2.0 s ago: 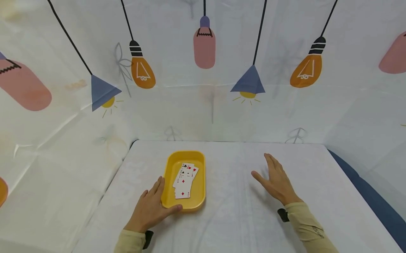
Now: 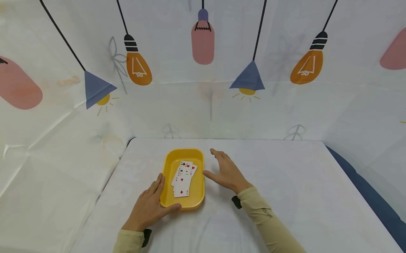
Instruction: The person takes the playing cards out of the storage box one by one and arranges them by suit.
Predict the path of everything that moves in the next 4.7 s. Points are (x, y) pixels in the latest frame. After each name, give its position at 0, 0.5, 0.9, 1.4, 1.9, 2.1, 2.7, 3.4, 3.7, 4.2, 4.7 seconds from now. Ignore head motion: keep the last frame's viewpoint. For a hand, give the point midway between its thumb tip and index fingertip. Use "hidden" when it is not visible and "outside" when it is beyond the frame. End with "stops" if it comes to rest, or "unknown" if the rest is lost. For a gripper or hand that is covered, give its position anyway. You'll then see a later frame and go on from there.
right hand: (207, 162) (195, 165) (187, 170) (181, 178) (178, 184) (178, 185) (179, 187) (179, 187) (177, 187) (176, 184) (179, 180)

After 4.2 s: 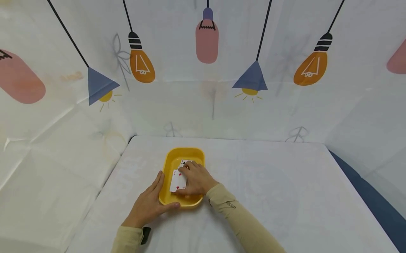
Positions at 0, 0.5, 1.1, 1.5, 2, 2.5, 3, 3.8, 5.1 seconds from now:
two of diamonds card: (179, 181) (182, 177) (189, 169) (195, 165) (207, 160) (218, 160) (223, 162) (223, 168) (223, 169)
right hand: (176, 183) (180, 178) (188, 170) (194, 166) (206, 162) (217, 161) (222, 163) (222, 170) (222, 170)

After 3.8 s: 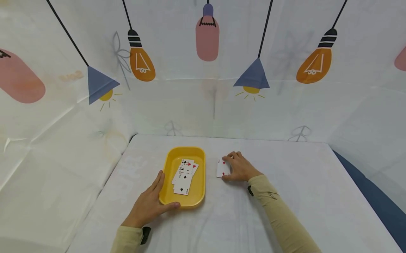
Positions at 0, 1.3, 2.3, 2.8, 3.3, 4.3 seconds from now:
right hand: (223, 170) (223, 170) (217, 161) (209, 155) (197, 155) (186, 165)

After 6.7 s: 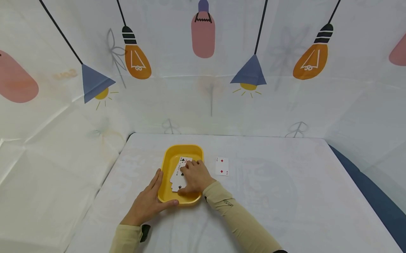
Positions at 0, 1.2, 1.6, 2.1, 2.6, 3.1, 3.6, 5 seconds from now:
two of spades card: (181, 181) (180, 178) (181, 174) (187, 168) (196, 164) (205, 164) (213, 165) (235, 164)
right hand: (179, 182) (176, 179) (178, 174) (184, 169) (193, 166) (203, 166) (211, 167) (235, 166)

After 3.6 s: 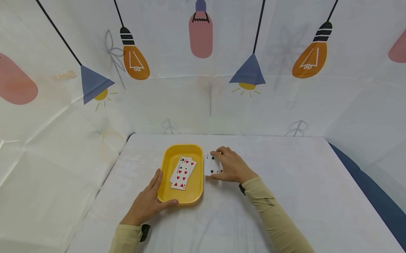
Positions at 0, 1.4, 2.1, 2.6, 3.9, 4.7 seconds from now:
two of spades card: (213, 164) (234, 164) (240, 167) stops
right hand: (211, 167) (235, 166) (241, 169) (241, 169) (240, 167) (230, 156)

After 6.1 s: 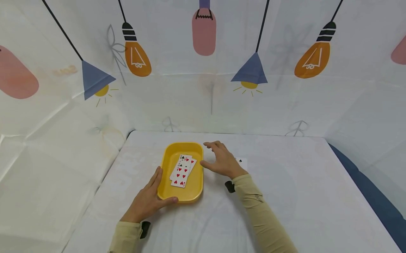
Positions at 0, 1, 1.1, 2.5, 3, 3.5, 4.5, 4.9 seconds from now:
right hand: (202, 154) (182, 161) (180, 163) (178, 176) stops

